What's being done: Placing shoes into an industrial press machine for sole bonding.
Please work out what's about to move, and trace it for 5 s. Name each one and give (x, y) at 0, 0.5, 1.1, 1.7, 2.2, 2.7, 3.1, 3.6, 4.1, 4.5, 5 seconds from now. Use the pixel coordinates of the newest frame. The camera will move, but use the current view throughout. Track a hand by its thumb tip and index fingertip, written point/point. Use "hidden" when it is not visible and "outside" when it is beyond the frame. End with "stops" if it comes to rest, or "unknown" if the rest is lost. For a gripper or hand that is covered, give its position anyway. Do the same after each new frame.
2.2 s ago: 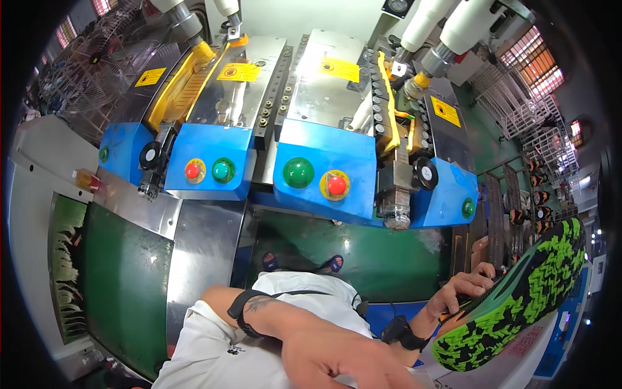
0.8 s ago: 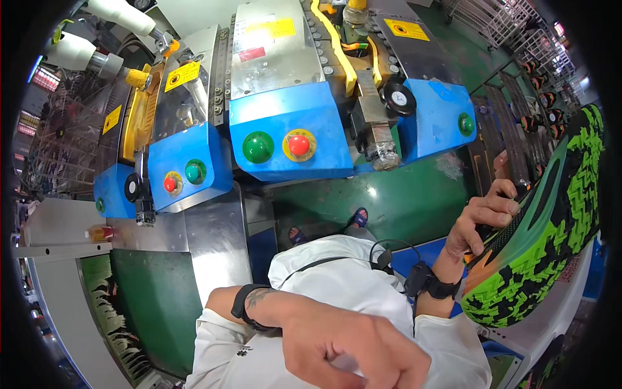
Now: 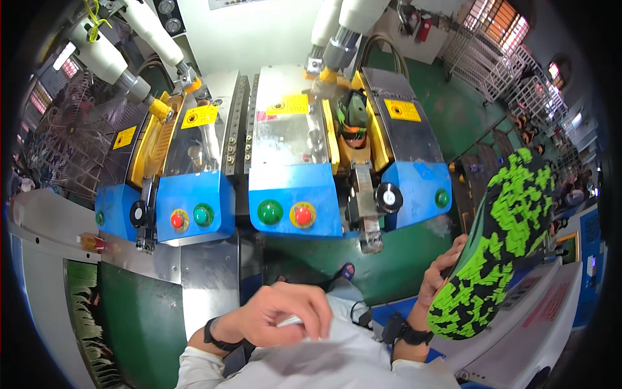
black, green and orange sneaker: (491, 248) (483, 176) (456, 175) (348, 117) (341, 119) (339, 113) stops
black, green and orange sneaker: (354, 117) (354, 117) (356, 102) (255, 312) (265, 314) (240, 294) (239, 315) (217, 328) (224, 327) (214, 349) outside
black, green and orange sneaker: hidden hidden hidden outside outside outside outside outside outside (180, 347) (280, 384)
left hand: (300, 337)/(305, 346) (353, 149)/(333, 135) (346, 99)/(344, 84) (253, 342)/(239, 326) (253, 333)/(246, 326) (233, 315)/(223, 298) (237, 339)/(222, 327) (241, 339)/(219, 341) outside (188, 376)/(181, 356) (240, 388)/(250, 371)
right hand: (479, 266)/(470, 241) (479, 200)/(465, 180) (472, 194)/(467, 182) (352, 108)/(356, 103) (347, 118)/(354, 107) (236, 229)/(231, 195) (248, 279)/(236, 263) (249, 324)/(236, 296) (240, 336)/(230, 317) (229, 373)/(224, 344) outside

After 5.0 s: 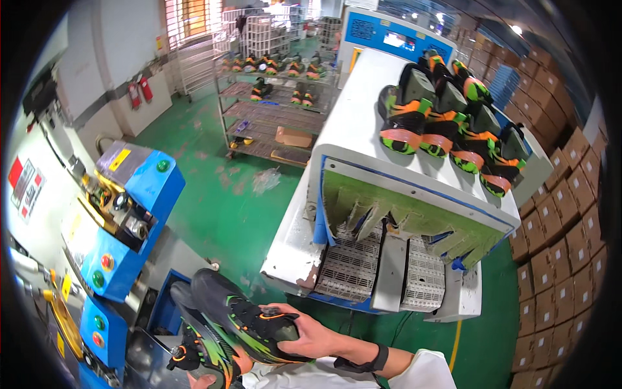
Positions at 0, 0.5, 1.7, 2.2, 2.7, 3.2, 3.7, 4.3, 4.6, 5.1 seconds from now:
black, green and orange sneaker: (248, 319) (208, 334) outside outside outside outside outside hidden hidden hidden
black, green and orange sneaker: (202, 340) (184, 367) outside outside outside outside outside hidden hidden hidden
left hand: (209, 377)/(201, 361) (219, 382)/(202, 368) outside (199, 366)/(191, 359) (198, 296)/(201, 290) (213, 308)/(220, 306) (215, 322)/(217, 307) (232, 311)/(241, 302) (249, 306)/(257, 300) (239, 317)/(244, 304)
right hand: (278, 344)/(260, 309) (231, 338)/(214, 323) outside (154, 383)/(156, 383) outside (131, 382)/(132, 381) (191, 281)/(192, 281) (203, 242)/(204, 243) (185, 248)/(187, 248) (142, 283)/(144, 285)

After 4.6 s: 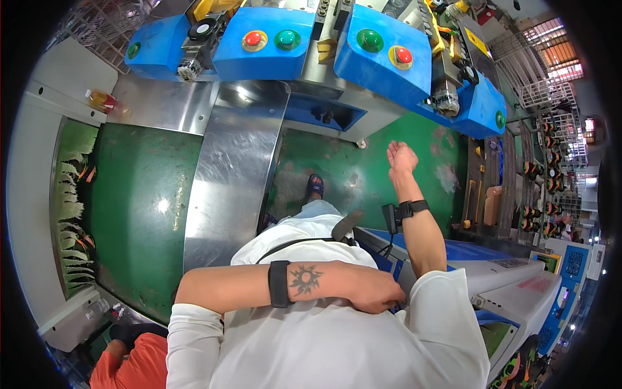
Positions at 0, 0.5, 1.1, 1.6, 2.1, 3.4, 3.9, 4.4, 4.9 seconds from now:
left hand: (393, 307)/(394, 304) (382, 305)/(390, 295) (395, 311)/(397, 302) (404, 295)/(409, 290) (413, 278)/(412, 274) (413, 271)/(405, 264) (426, 266)/(417, 260) (405, 269)/(406, 261) (388, 269)/(393, 260)
right hand: (399, 142)/(397, 141) (365, 111)/(359, 109) (334, 114)/(327, 112) (331, 116)/(324, 113) (331, 114)/(324, 112) (331, 119)/(322, 117) (334, 116)/(325, 115) (336, 113)/(328, 113) (350, 151)/(341, 150)

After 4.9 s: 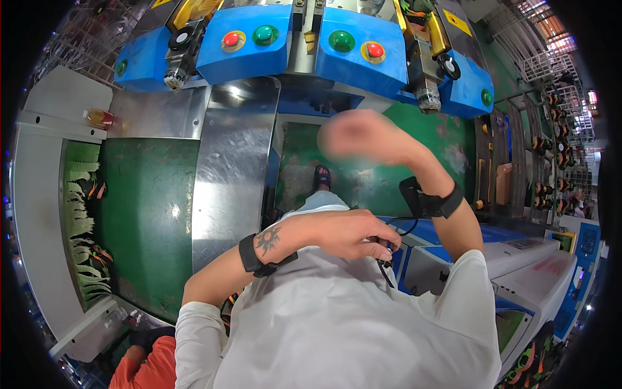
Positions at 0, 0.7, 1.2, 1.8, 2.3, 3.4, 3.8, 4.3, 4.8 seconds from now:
left hand: (387, 260)/(393, 250) (372, 263)/(379, 252) (374, 255)/(377, 242) (375, 258)/(373, 236) (362, 265)/(374, 246) (365, 251)/(369, 245) (361, 244)/(372, 235) (362, 231)/(368, 192) (372, 262)/(391, 249)
right hand: (338, 141)/(330, 140) (384, 246)/(373, 241) (378, 256)/(399, 246) (371, 247)/(390, 255) (373, 248)/(392, 256) (389, 279)/(410, 272) (398, 188)/(399, 179) outside unknown

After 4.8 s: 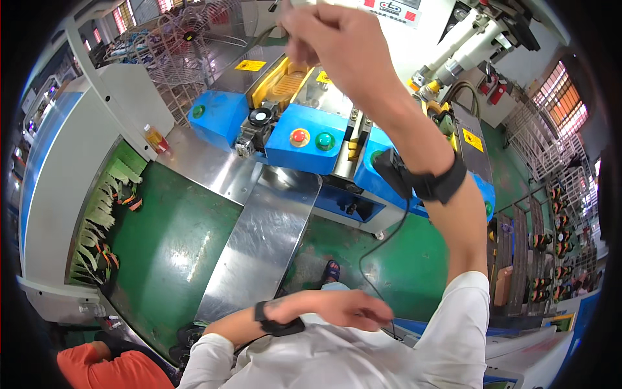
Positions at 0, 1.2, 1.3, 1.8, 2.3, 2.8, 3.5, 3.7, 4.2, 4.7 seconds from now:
black, green and orange sneaker: (128, 197) (128, 197) (128, 197) (128, 197) (128, 197) (128, 197) (155, 220) (169, 241) (294, 178) (274, 76)
left hand: (374, 328)/(390, 321) (217, 340)/(204, 349) (220, 343)/(208, 353) (219, 348)/(200, 349) (199, 340)/(177, 345) (165, 280)/(153, 275) (162, 265)/(154, 264) (174, 259)/(177, 238) (268, 215)/(269, 206) (276, 228)/(271, 218)
right hand: (287, 20)/(280, 30) (337, 258)/(337, 261) (332, 256)/(332, 259) (303, 261)/(303, 258) (253, 259)/(253, 257) (146, 202)/(156, 185) (187, 214)/(187, 209) (217, 263)/(212, 233) (324, 200)/(324, 185) (304, 86)/(301, 83)

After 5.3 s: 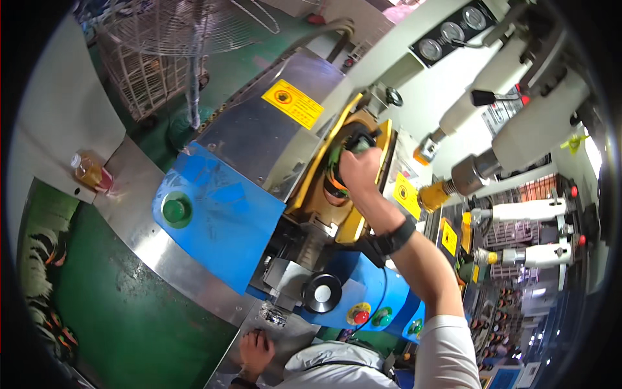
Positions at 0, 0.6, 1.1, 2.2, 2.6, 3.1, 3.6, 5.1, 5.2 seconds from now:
black, green and orange sneaker: (461, 275) (461, 275) (461, 275) (461, 275) (461, 275) (461, 275) (461, 275) outside outside
black, green and orange sneaker: (64, 336) (64, 336) (64, 336) (64, 336) (100, 365) outside (416, 374) (449, 260) (446, 263)
left hand: (270, 341)/(264, 332) (265, 335)/(260, 328) (277, 347)/(274, 341) (125, 364)/(112, 362) (125, 367)/(111, 364) outside/(137, 373) (413, 383)/(402, 359) outside outside
right hand: (357, 155)/(365, 157) (353, 203)/(366, 184) (360, 348)/(370, 327) (88, 358)/(66, 335) (103, 362)/(101, 350) outside (422, 382)/(424, 362) (451, 259)/(456, 251) (452, 259)/(456, 252)

